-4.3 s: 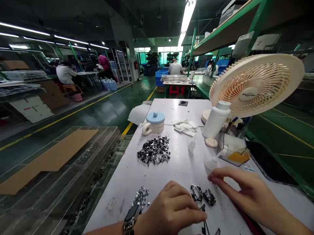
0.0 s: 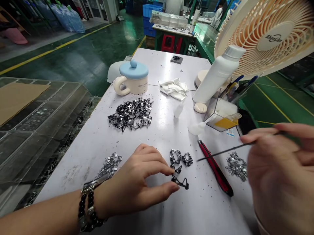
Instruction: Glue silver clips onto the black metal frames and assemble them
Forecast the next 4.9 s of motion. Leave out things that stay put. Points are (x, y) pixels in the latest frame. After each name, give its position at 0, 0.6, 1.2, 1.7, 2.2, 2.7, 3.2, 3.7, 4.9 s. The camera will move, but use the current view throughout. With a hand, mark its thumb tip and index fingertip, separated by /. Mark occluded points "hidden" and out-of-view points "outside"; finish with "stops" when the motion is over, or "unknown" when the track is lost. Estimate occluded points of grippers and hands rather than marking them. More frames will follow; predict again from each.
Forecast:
black metal frame: (180, 182) (181, 184) (181, 184) (179, 182) (179, 179) (178, 174) stops
thin black applicator stick: hidden (203, 161) (283, 126) hidden hidden hidden hidden hidden hidden
left hand: (175, 186)/(177, 178) (175, 187)/(177, 178) (175, 185)/(179, 179) (167, 181)/(176, 175) (166, 179)/(175, 173) (170, 177)/(174, 168) (170, 180)/(173, 168) (170, 182)/(172, 170) (167, 177)/(173, 166)

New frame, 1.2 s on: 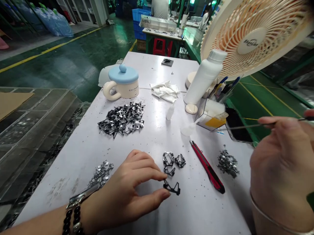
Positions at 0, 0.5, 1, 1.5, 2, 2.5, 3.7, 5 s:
black metal frame: (172, 188) (171, 186) (171, 183) (169, 178) (167, 179) (167, 180) (167, 179) (166, 191)
left hand: (166, 190)/(170, 183) (159, 186)/(167, 179) (158, 184)/(167, 177) (161, 182)/(165, 173) (161, 185)/(163, 173) (161, 187)/(162, 175) (158, 182)/(162, 170) (169, 187)/(165, 190)
right hand: (283, 122)/(308, 117) (239, 115)/(243, 110) (227, 144)/(225, 145) (203, 165)/(204, 165) (178, 179)/(176, 176) (177, 177)/(175, 176) (174, 191)/(174, 165) (170, 192)/(171, 185)

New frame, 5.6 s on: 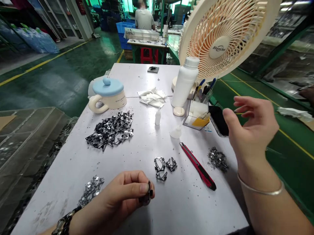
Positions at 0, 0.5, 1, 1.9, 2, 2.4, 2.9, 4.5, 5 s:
black metal frame: (148, 193) (148, 185) (148, 188) (148, 188) (148, 187) (149, 194) (151, 196) (152, 191) (157, 174)
thin black applicator stick: hidden hidden (183, 163) (242, 106) (246, 103) hidden hidden hidden hidden
left hand: (151, 188)/(146, 196) (151, 182)/(146, 190) (150, 185)/(145, 189) (151, 183)/(147, 190) (151, 184)/(146, 191) (151, 191)/(148, 192) (152, 194)/(153, 190) (153, 194)/(149, 192) unknown
right hand: (221, 115)/(231, 101) (220, 108)/(218, 101) (201, 152)/(215, 145) unknown

